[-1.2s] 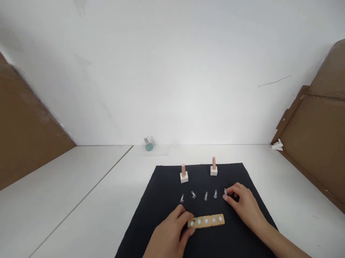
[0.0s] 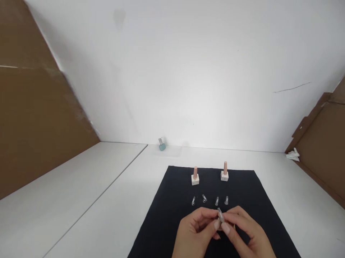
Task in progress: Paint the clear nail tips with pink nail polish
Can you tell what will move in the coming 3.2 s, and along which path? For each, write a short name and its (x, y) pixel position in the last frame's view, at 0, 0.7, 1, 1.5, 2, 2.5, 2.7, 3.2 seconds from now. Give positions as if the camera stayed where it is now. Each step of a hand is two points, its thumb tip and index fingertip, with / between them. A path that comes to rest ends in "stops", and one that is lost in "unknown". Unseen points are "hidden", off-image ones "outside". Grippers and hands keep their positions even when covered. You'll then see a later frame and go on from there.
clear nail tip on a small stand: (220, 215) (173, 180) (182, 184) (187, 188) (188, 187) (190, 185) (191, 179) (234, 161)
pink nail polish cap with brush: (195, 172) (196, 174) (196, 174) (197, 172) (195, 172) (208, 163) (230, 158) (258, 147)
left hand: (227, 219)/(221, 217) (179, 180)/(177, 180) (186, 187)/(186, 186) (191, 191)/(189, 190) (195, 186)/(192, 190) (195, 178)/(193, 180) (198, 180)/(194, 182) (233, 166)/(229, 168)
right hand: (222, 226)/(214, 221) (193, 169)/(196, 171) (194, 170)/(196, 170) (194, 171)/(196, 169) (193, 171)/(194, 169) (210, 159)/(208, 161) (236, 152)/(233, 155) (269, 134)/(257, 135)

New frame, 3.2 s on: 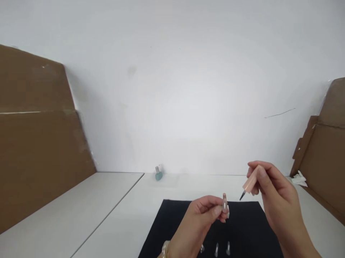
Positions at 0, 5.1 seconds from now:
pink nail polish cap with brush: (251, 181) (222, 196)
right hand: (258, 168)/(248, 168) (219, 191)/(229, 200)

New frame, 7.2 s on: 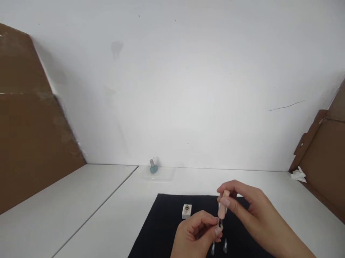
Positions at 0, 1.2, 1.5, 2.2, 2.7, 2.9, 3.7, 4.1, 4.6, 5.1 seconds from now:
clear nail tip on a small stand: (220, 226) (221, 223) (220, 223) (217, 219) (219, 221) (220, 222) (221, 224) (221, 225) stops
pink nail polish cap with brush: (223, 206) (225, 194) (223, 204) (224, 207) (237, 185) (230, 208) (241, 221) (243, 232) (238, 235) (239, 236)
right hand: (224, 192)/(221, 198) (225, 191)/(222, 195) (225, 194)/(223, 200) (225, 197)/(224, 205) (236, 179)/(233, 183) (229, 194)/(229, 204) (231, 207)/(223, 206) (226, 212)/(224, 226) (221, 217)/(224, 229) (220, 215)/(223, 224)

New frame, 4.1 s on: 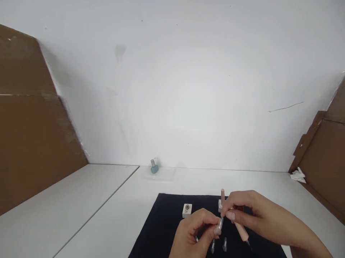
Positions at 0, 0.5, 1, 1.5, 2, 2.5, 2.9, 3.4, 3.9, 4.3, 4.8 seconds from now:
clear nail tip on a small stand: (220, 224) (220, 225) (220, 225) (218, 223) (219, 224) (219, 224) (218, 223) (217, 218) stops
pink nail polish cap with brush: (241, 229) (236, 233) (237, 234) (236, 233) (238, 229) (239, 233) (239, 233) (238, 226) (234, 229) (236, 231) (235, 234)
left hand: (221, 224)/(222, 232) (224, 224)/(223, 231) (224, 224)/(222, 232) (224, 224)/(222, 229) (223, 223)/(222, 231) (224, 227)/(222, 231) (223, 225)/(221, 229) (222, 221)/(218, 224) stops
right hand: (225, 210)/(223, 224) (220, 215)/(223, 227) (219, 214)/(222, 223) (220, 214)/(222, 220) (223, 211)/(225, 219) (222, 219)/(224, 225) (220, 217)/(223, 223) (222, 209)/(220, 215) (220, 213)/(220, 219) (221, 216)/(221, 222) (219, 218)/(219, 224)

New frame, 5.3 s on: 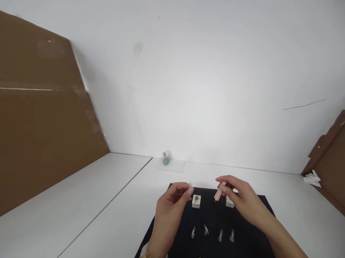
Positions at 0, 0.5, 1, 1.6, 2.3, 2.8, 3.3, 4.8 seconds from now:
clear nail tip on a small stand: (190, 187) (186, 193) (187, 192) (190, 196) (200, 201) (198, 201) (198, 201) (222, 192)
pink nail polish cap with brush: (219, 192) (201, 193) (201, 192) (199, 194) (208, 196) (206, 192) (205, 193) (273, 180)
left hand: (195, 187)/(191, 188) (189, 194)/(187, 196) (189, 195)/(186, 196) (194, 198)/(191, 200) (202, 208)/(200, 212) (200, 207)/(199, 212) (199, 207)/(199, 212) (222, 196)/(221, 198)
right hand: (220, 184)/(216, 184) (201, 191)/(203, 193) (202, 188)/(201, 190) (200, 193)/(197, 195) (213, 192)/(211, 197) (206, 187)/(206, 190) (205, 189)/(204, 192) (281, 170)/(278, 173)

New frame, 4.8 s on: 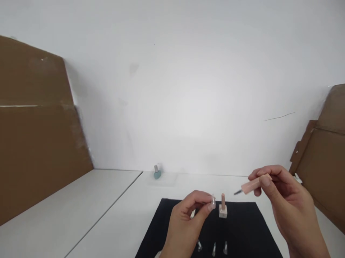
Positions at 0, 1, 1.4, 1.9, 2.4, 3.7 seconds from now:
clear nail tip on a small stand: (213, 201) (238, 191) (239, 192) (240, 192) (239, 193) (241, 198)
left hand: (213, 205)/(212, 207) (241, 191)/(238, 196) (242, 193)/(239, 198) (244, 192)/(238, 197) (241, 193)/(239, 199) (239, 195)/(242, 201)
right hand: (259, 176)/(258, 178) (251, 172)/(253, 179) (255, 171)/(257, 178) (252, 172)/(255, 178) (251, 172)/(254, 178) (250, 175)/(254, 181)

